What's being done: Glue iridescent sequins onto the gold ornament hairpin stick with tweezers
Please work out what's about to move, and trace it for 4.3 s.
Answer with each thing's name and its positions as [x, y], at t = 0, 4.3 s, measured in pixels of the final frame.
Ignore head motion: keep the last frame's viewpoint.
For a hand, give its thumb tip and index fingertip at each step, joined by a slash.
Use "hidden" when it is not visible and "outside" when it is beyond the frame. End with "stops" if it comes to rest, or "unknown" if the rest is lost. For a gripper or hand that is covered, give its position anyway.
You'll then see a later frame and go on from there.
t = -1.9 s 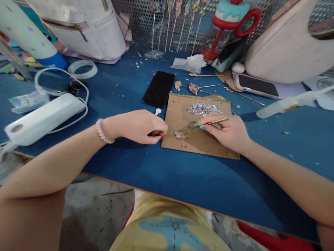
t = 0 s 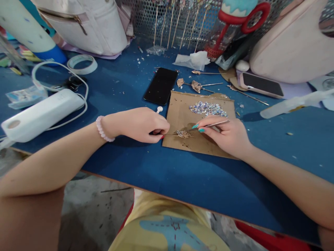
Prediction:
metal tweezers: [210, 125] [228, 109]
left hand: [159, 134]/[155, 136] [141, 233]/[140, 233]
right hand: [200, 126]/[196, 129] [217, 111]/[212, 112]

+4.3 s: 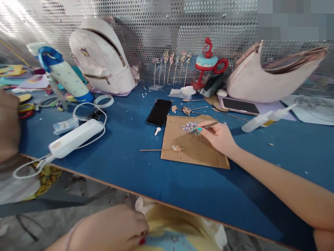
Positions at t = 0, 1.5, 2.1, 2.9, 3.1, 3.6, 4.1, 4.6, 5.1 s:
gold ornament hairpin stick: [174, 149] [187, 150] stops
metal tweezers: [205, 127] [199, 110] [202, 110] [201, 110] [205, 116] [192, 111] [198, 137] [197, 130] [199, 141]
left hand: [143, 237]/[142, 240] [169, 143]/[168, 145] stops
right hand: [197, 129]/[196, 130] [195, 109]/[196, 111] [196, 110]/[198, 111] [197, 112]/[197, 112] [201, 115]/[202, 115] [186, 111]/[188, 112] [198, 137]/[196, 138] [198, 129]/[194, 129] [198, 141]/[195, 141]

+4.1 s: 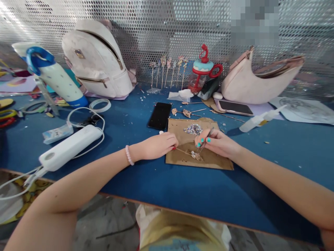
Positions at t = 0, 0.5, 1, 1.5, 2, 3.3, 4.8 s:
metal tweezers: [206, 140] [205, 133] [208, 144] [194, 136] [203, 122] [215, 128] [206, 126]
right hand: [206, 140]/[203, 141] [206, 133]/[202, 133] [207, 144]/[203, 144] [192, 136]/[190, 137] [201, 123]/[199, 125] [211, 133]/[210, 133] [204, 127]/[200, 128]

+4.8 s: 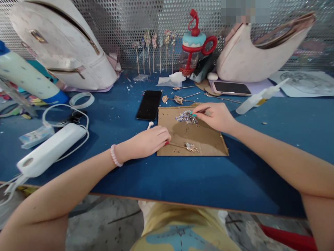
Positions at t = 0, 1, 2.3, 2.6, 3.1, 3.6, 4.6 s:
gold ornament hairpin stick: [188, 147] [182, 136] [181, 139] [181, 139] [180, 138] stops
left hand: [167, 141]/[167, 144] [163, 136]/[161, 136] [164, 137]/[160, 136] [164, 136]/[161, 136] [162, 136]/[160, 136] stops
right hand: [196, 113]/[192, 114] [195, 113]/[192, 115] [190, 117]/[189, 118] [191, 117]/[188, 117] [192, 118]/[189, 120] [193, 118]/[190, 120] [193, 116]/[191, 116]

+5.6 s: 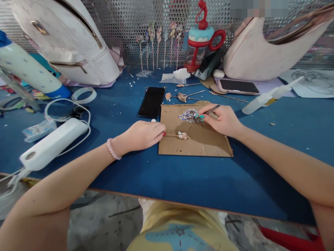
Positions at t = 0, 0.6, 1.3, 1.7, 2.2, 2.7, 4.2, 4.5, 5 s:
metal tweezers: [207, 113] [206, 114] [205, 115] [202, 119] stops
right hand: [202, 115]/[198, 115] [201, 116]/[197, 117] [201, 117]/[196, 119] [199, 120]/[194, 122] [197, 123]/[193, 125] stops

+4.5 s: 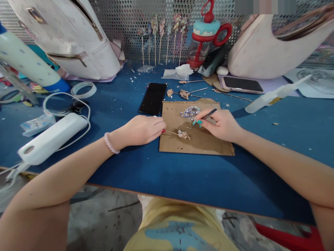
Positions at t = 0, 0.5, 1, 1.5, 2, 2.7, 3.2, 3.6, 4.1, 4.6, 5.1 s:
gold ornament hairpin stick: [181, 134] [180, 134] [180, 133] [178, 133] [177, 133] [175, 134] stops
metal tweezers: [204, 117] [204, 118] [203, 118] [202, 126] [203, 129] [199, 129] stops
left hand: [163, 131]/[160, 130] [163, 131]/[160, 130] [162, 130]/[159, 129] [161, 131]/[158, 130] [160, 133]/[155, 133] [162, 141]/[155, 143] [163, 144]/[157, 146] stops
right hand: [199, 120]/[195, 121] [199, 120]/[195, 121] [199, 120]/[194, 122] [196, 128]/[192, 130] [195, 131]/[192, 133] [192, 130]/[189, 133] stops

